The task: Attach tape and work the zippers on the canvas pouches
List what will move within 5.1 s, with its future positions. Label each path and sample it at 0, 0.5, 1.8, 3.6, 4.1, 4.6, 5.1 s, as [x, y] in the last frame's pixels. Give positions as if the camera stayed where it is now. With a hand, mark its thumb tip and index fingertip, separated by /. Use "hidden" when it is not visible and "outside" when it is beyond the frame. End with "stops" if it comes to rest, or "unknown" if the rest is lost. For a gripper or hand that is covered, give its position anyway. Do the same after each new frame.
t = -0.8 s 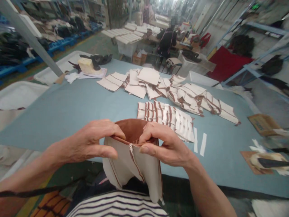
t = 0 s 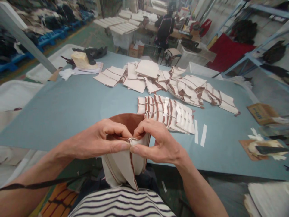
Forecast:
cream canvas pouch with brown lining: [125, 157] [121, 160] [119, 165] [132, 149] [119, 151] [115, 145] [124, 138]
left hand: [131, 145]/[127, 150] [128, 149]/[127, 155] [121, 142]/[110, 154] [128, 133]/[134, 136] [131, 115]/[116, 140] [133, 119]/[108, 120] [132, 123]/[113, 131]
right hand: [129, 147]/[138, 142] [138, 145]/[137, 148] [116, 151]/[128, 146] [135, 131]/[141, 135] [129, 140]/[140, 139] [129, 131]/[139, 130] [133, 128]/[138, 129]

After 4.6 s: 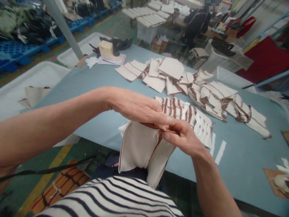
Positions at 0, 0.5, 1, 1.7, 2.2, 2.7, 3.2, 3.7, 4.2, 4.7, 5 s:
cream canvas pouch with brown lining: [145, 149] [154, 143] [161, 144] [153, 149] [140, 160] [148, 156] [157, 145] [154, 143] [157, 153] [165, 186] [161, 193]
left hand: [173, 127]/[146, 123] [166, 128]/[144, 133] [151, 134]/[144, 136] [150, 142]/[133, 141] [152, 153]/[133, 154] [150, 150]/[133, 156] [144, 132]/[146, 121] [152, 119]/[152, 128] [157, 128]/[155, 139] [167, 159]/[146, 157] [156, 161]/[147, 168]
right hand: [158, 135]/[167, 136] [162, 133]/[168, 136] [170, 139]/[167, 140] [167, 129]/[170, 134] [148, 142]/[150, 150] [170, 127]/[160, 131] [161, 132]/[165, 141] [157, 123]/[164, 130] [157, 134]/[167, 139] [152, 156]/[172, 160] [157, 164]/[167, 168]

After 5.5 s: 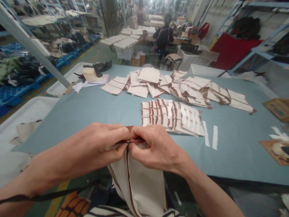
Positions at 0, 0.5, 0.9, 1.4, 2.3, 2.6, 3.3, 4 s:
cream canvas pouch with brown lining: [137, 175] [145, 164] [141, 160] [134, 153] [129, 147] [129, 146] [129, 150] [134, 159]
left hand: [119, 141]/[120, 153] [130, 135]/[136, 140] [130, 133]/[131, 142] [130, 129]/[125, 138] [111, 118]/[108, 131] [122, 125]/[123, 128] [131, 129]/[127, 136] [134, 138]/[134, 151]
right hand: [133, 145]/[136, 148] [139, 137]/[142, 140] [143, 138]/[143, 141] [138, 133]/[137, 137] [147, 128]/[155, 130] [136, 127]/[145, 131] [136, 130]/[139, 134] [143, 138]/[142, 143]

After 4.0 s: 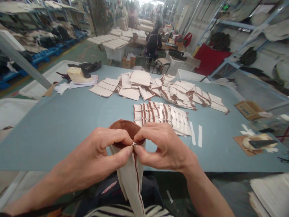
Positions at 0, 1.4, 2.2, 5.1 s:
cream canvas pouch with brown lining: [130, 169] [135, 158] [132, 154] hidden
left hand: [129, 147]/[129, 160] [131, 131]/[122, 142] [128, 128]/[121, 140] unknown
right hand: [138, 146]/[138, 150] [134, 126]/[131, 131] [127, 132]/[126, 127] [169, 117]/[167, 118]

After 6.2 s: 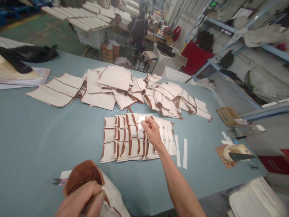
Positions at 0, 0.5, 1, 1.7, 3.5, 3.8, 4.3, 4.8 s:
white tape strip: [142, 125] [135, 194] hidden outside hidden hidden outside hidden
right hand: [140, 120]/[141, 124] [133, 188]/[125, 173] unknown

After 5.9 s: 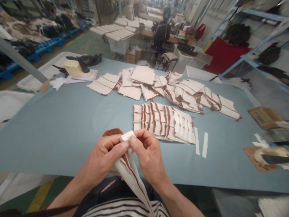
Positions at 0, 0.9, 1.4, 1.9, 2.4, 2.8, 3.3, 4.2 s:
cream canvas pouch with brown lining: [129, 170] [127, 176] [128, 175] [124, 159] [126, 165] [126, 164] [123, 160] [127, 157]
white tape strip: [129, 140] [134, 155] [139, 156] [139, 165] [141, 153] [141, 153] [139, 150] [139, 151]
left hand: [133, 145]/[126, 157] [122, 146]/[118, 157] [119, 166]/[117, 173] [130, 153]/[135, 162] [132, 153]/[135, 165] [131, 153]/[132, 166] [127, 148]/[129, 157] [128, 151]/[131, 156]
right hand: [129, 137]/[128, 142] [141, 156]/[137, 162] [138, 152]/[137, 158] [136, 155]/[141, 164] [139, 147]/[140, 154] [136, 146]/[138, 153] [132, 146]/[138, 151] [131, 148]/[137, 152]

